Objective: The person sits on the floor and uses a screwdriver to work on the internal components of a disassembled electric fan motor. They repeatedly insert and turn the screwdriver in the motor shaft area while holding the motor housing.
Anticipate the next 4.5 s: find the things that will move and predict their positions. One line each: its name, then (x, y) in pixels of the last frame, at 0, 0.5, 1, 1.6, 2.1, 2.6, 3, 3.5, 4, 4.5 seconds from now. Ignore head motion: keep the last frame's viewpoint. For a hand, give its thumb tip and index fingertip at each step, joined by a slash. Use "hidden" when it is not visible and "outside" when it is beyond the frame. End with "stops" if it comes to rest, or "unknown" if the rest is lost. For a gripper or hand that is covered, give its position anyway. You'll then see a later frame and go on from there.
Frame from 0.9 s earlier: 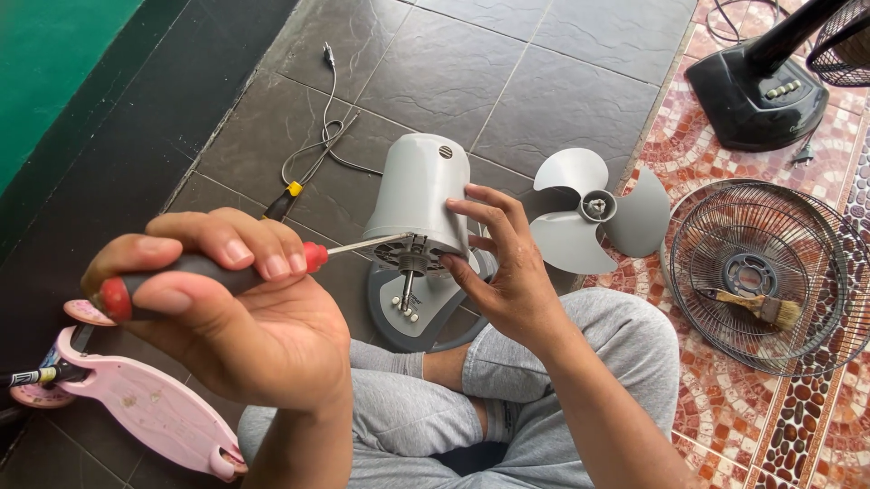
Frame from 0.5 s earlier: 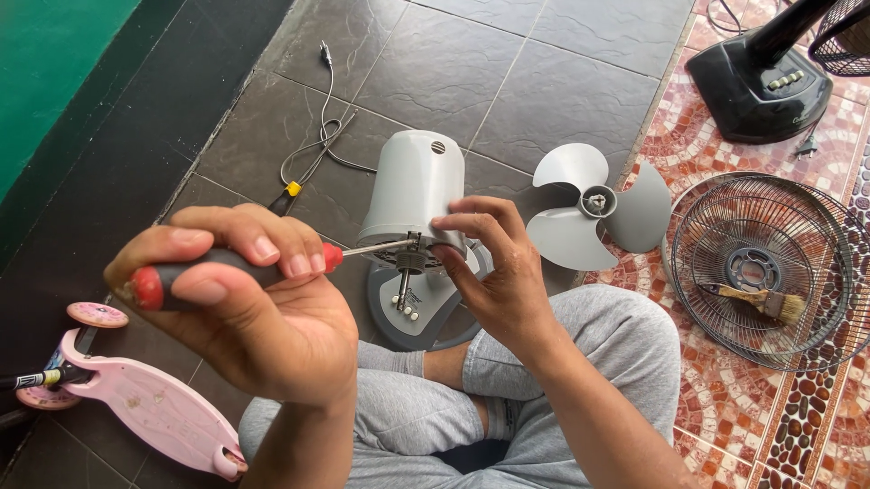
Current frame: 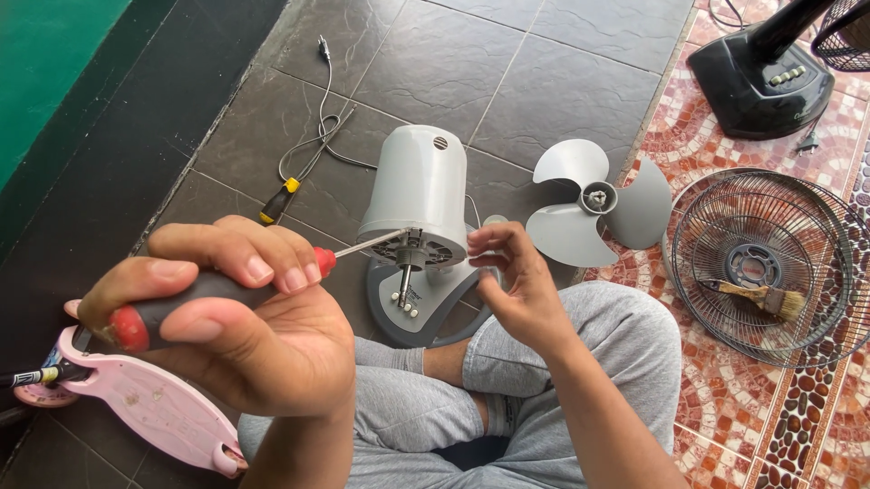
red and black screwdriver: (258, 285) (272, 305) (261, 297) (312, 325) (364, 328) (436, 388) (441, 344) (431, 316) (436, 318) (437, 321)
left hand: (188, 311)/(197, 281) (224, 341)/(230, 302) (199, 327)/(219, 288) (265, 378)/(250, 336) (354, 378)/(325, 330) (479, 462)/(455, 425) (434, 377)/(422, 361) (437, 328)/(434, 310) (441, 330)/(438, 319) (441, 333)/(441, 331)
right hand: (475, 272)/(474, 237) (448, 269)/(463, 255) (460, 263)/(468, 246) (445, 257)/(464, 251) (445, 259)/(463, 255) (456, 352)/(440, 306) (479, 294)/(470, 284) (456, 279)/(499, 219) (439, 270)/(476, 127) (457, 251)/(477, 108)

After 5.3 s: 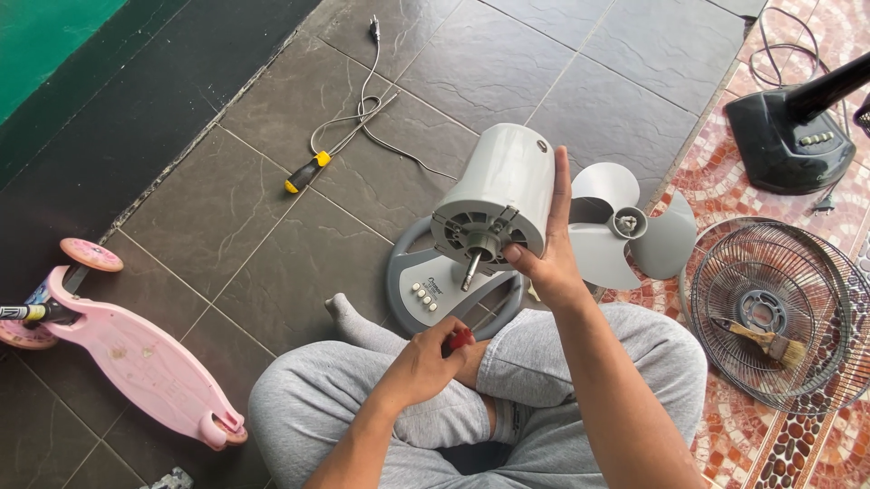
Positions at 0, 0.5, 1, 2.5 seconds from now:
red and black screwdriver: (462, 336) (463, 333) (465, 332) (463, 363)
left hand: (466, 349)/(464, 336) (468, 342)/(465, 337) (475, 343)/(471, 333) (475, 371)/(471, 343)
right hand: (504, 253)/(568, 149) (499, 269)/(577, 159) (499, 269)/(568, 159) (529, 275)/(532, 268)

